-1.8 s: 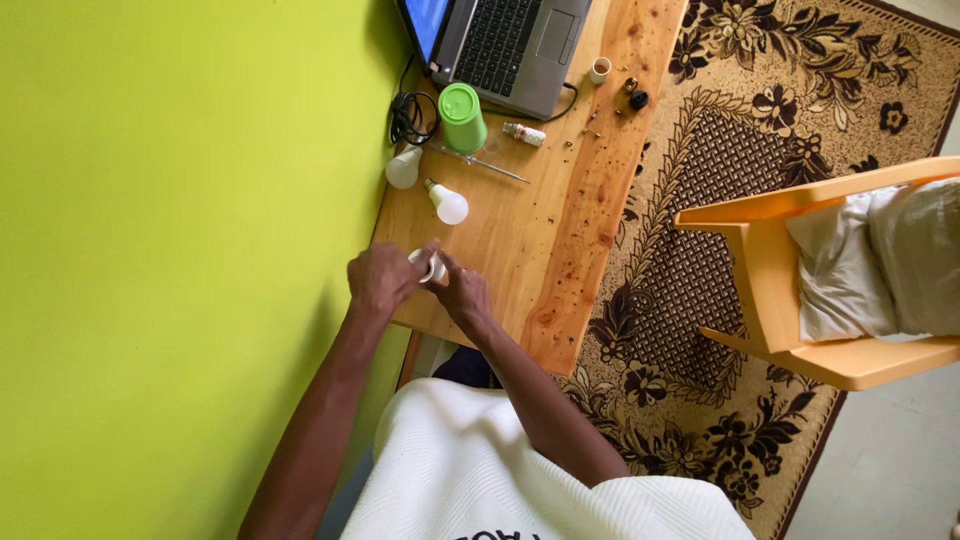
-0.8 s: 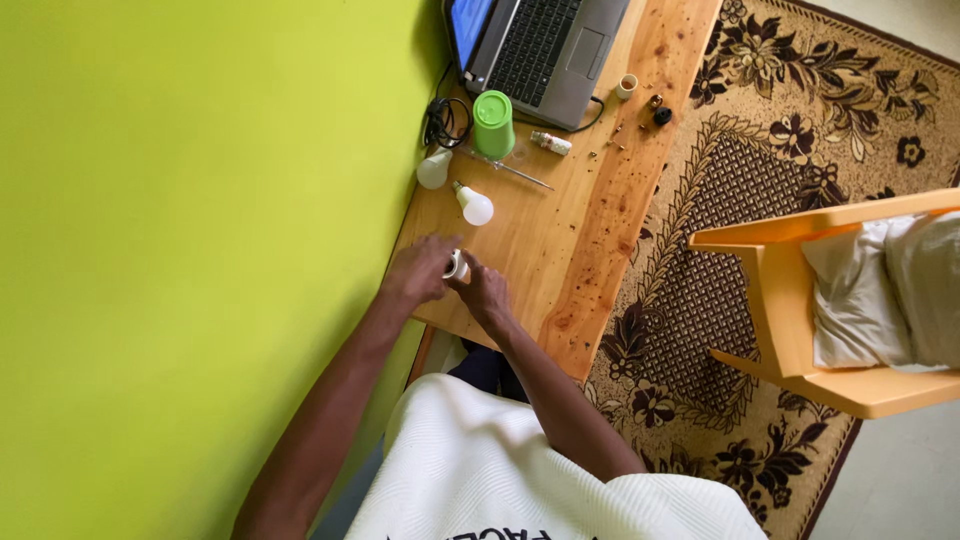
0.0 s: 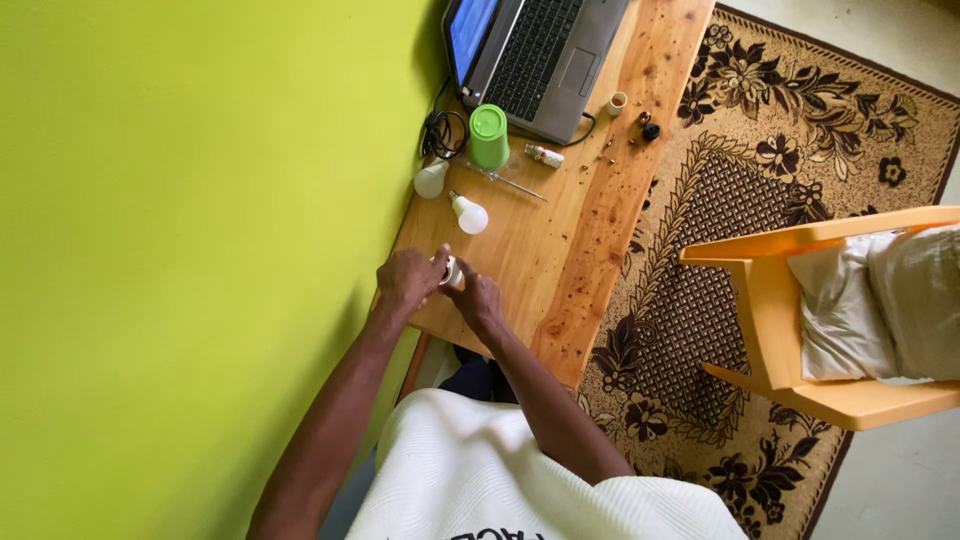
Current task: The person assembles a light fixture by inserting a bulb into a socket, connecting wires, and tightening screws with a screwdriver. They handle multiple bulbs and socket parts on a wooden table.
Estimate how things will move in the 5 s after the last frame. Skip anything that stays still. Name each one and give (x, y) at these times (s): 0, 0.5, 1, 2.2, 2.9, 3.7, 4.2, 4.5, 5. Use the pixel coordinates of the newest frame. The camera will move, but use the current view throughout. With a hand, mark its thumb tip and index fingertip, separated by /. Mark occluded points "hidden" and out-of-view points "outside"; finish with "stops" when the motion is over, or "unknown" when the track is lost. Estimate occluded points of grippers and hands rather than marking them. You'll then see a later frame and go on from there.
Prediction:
white plastic socket collar ring: (449, 272) (451, 272) (453, 237) (502, 252) stops
left hand: (447, 251)/(427, 287) (451, 247)/(420, 273) (464, 244)/(453, 226) (444, 330)/(440, 330) (418, 301)/(422, 299) (413, 297)/(415, 297) (417, 296)/(412, 298) stops
right hand: (443, 292)/(457, 262) (442, 291)/(459, 259) (444, 294)/(461, 264) (453, 306)/(445, 300) (434, 288)/(441, 270) stops

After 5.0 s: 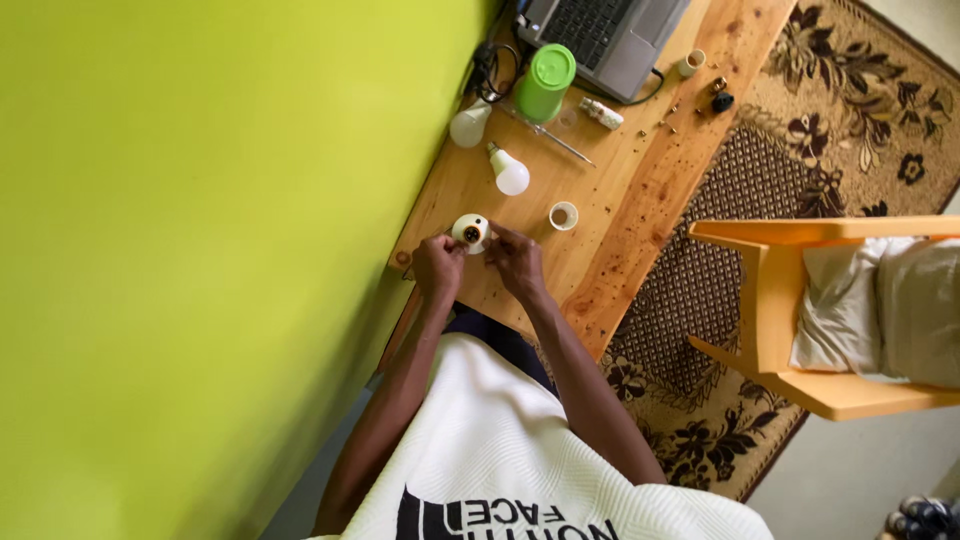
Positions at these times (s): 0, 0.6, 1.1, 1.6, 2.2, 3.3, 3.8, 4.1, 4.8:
right hand: (488, 242)/(490, 223) (486, 242)/(489, 221) (486, 241)/(490, 221) (488, 242)/(490, 221) (488, 242)/(490, 223) (486, 216)/(489, 213) stops

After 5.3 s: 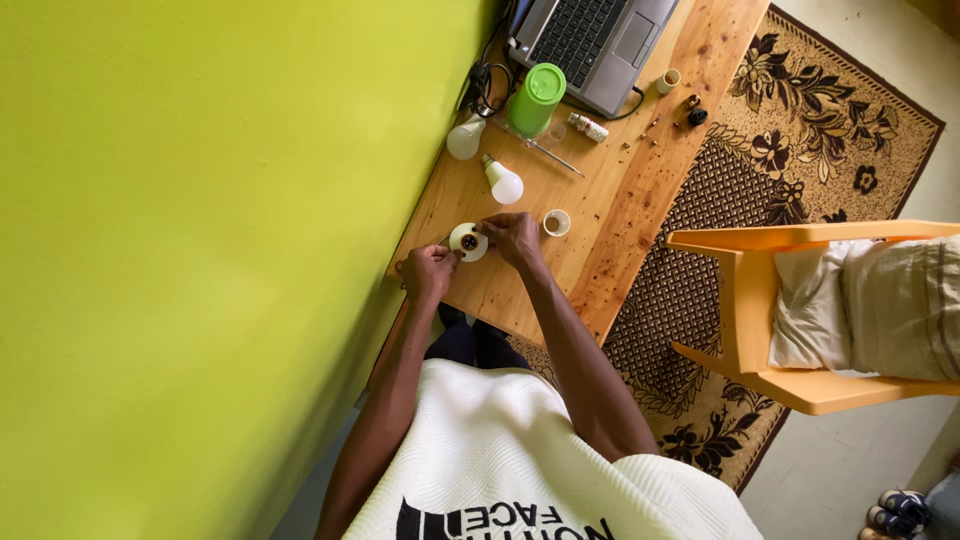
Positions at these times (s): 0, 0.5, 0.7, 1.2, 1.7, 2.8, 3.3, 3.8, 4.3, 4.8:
clear-handled tester screwdriver: (538, 147) (538, 147) (538, 147) (538, 147) (549, 143) (481, 256) (468, 249) (462, 243) (465, 243) (470, 240)
left hand: (459, 253)/(452, 257) (464, 253)/(452, 257) (462, 252)/(452, 256) (463, 256)/(450, 252) (458, 263)/(450, 263) (488, 247)/(475, 252) (475, 232)/(460, 242) (468, 224)/(453, 242) (462, 221)/(451, 242) (480, 221)/(459, 236)
right hand: (479, 224)/(483, 222) (477, 228)/(484, 225) (477, 227)/(484, 224) (482, 222)/(485, 220) (573, 170)/(579, 158) (527, 241)/(529, 232) (489, 226)/(486, 216) (479, 234)/(478, 224) stops

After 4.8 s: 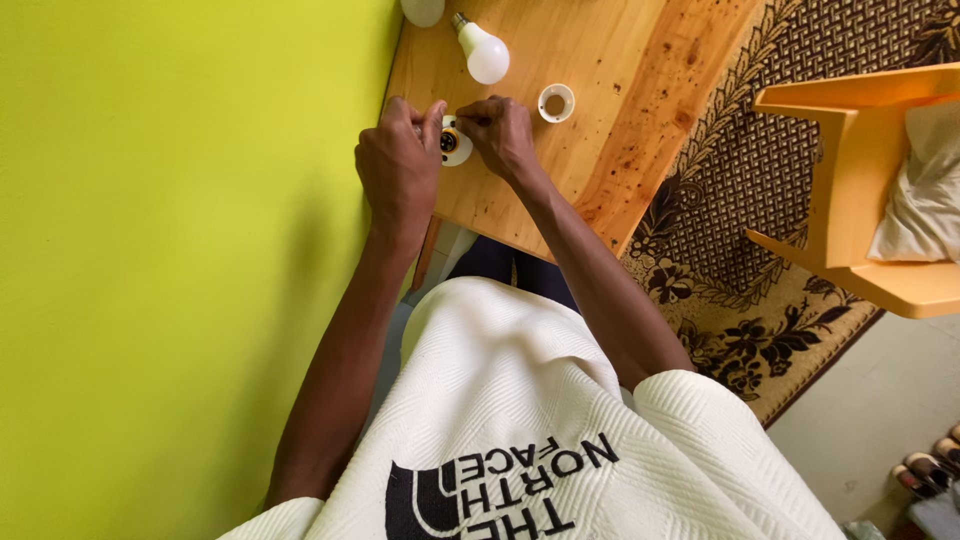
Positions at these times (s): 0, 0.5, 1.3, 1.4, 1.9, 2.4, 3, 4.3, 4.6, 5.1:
left hand: (441, 103)/(417, 127) (452, 126)/(429, 114) (439, 127)/(433, 125) (442, 127)/(437, 120) (456, 117)/(443, 133) (458, 139)/(435, 123) (452, 141)/(443, 140) (467, 123)/(455, 134) (459, 143)/(454, 137) (453, 144)/(443, 140)
right hand: (460, 124)/(465, 110) (455, 126)/(446, 106) (448, 129)/(438, 110) (451, 132)/(439, 112) (453, 127)/(447, 125) (458, 139)/(445, 129) (463, 130)/(451, 127) (469, 129)/(462, 127) stops

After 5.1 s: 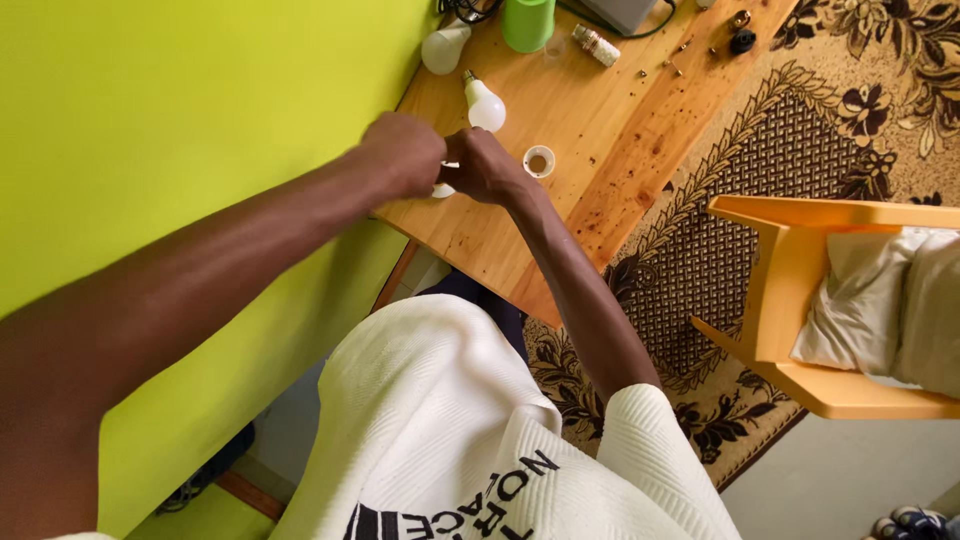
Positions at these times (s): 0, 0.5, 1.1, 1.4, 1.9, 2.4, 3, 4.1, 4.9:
clear-handled tester screwdriver: hidden hidden hidden hidden hidden hidden (387, 222) (385, 211) (400, 196)
left hand: (421, 180)/(413, 174) (445, 171)/(440, 177) (428, 174)/(412, 176) (422, 177)/(412, 176) (421, 178)/(403, 180) (436, 165)/(431, 164) (377, 242)/(375, 221) (394, 212)/(386, 213) (433, 210)/(423, 207)
right hand: (445, 170)/(437, 162) (436, 171)/(438, 165) (435, 165)/(437, 163) (441, 164)/(445, 161) (441, 162)/(437, 159) (471, 176)/(478, 162) (431, 188)/(430, 205) (431, 201)/(422, 194) (449, 205)/(433, 193)

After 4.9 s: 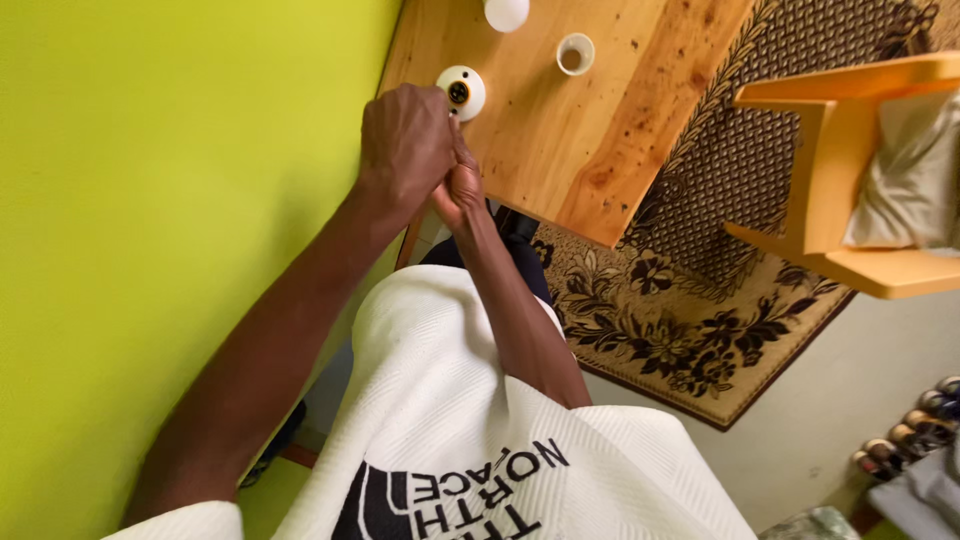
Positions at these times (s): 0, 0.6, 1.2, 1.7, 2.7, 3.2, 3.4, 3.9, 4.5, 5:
clear-handled tester screwdriver: (403, 121) (412, 108) (429, 100) hidden hidden hidden hidden hidden hidden hidden
left hand: (442, 133)/(431, 131) (419, 100)/(393, 104) (429, 111)/(404, 93) (412, 117)/(401, 109) (446, 107)/(445, 93) (450, 101)/(449, 95) (449, 114)/(447, 99) (449, 102)/(430, 96) (422, 121)/(412, 123) (447, 87)/(445, 115)
right hand: (455, 128)/(435, 118) (419, 108)/(414, 86) (434, 103)/(423, 83) (450, 122)/(453, 105) (456, 104)/(443, 93) (452, 109)/(457, 97) (463, 97)/(459, 95) (464, 105)/(465, 99) (451, 122)/(452, 114) (440, 111)/(434, 112)

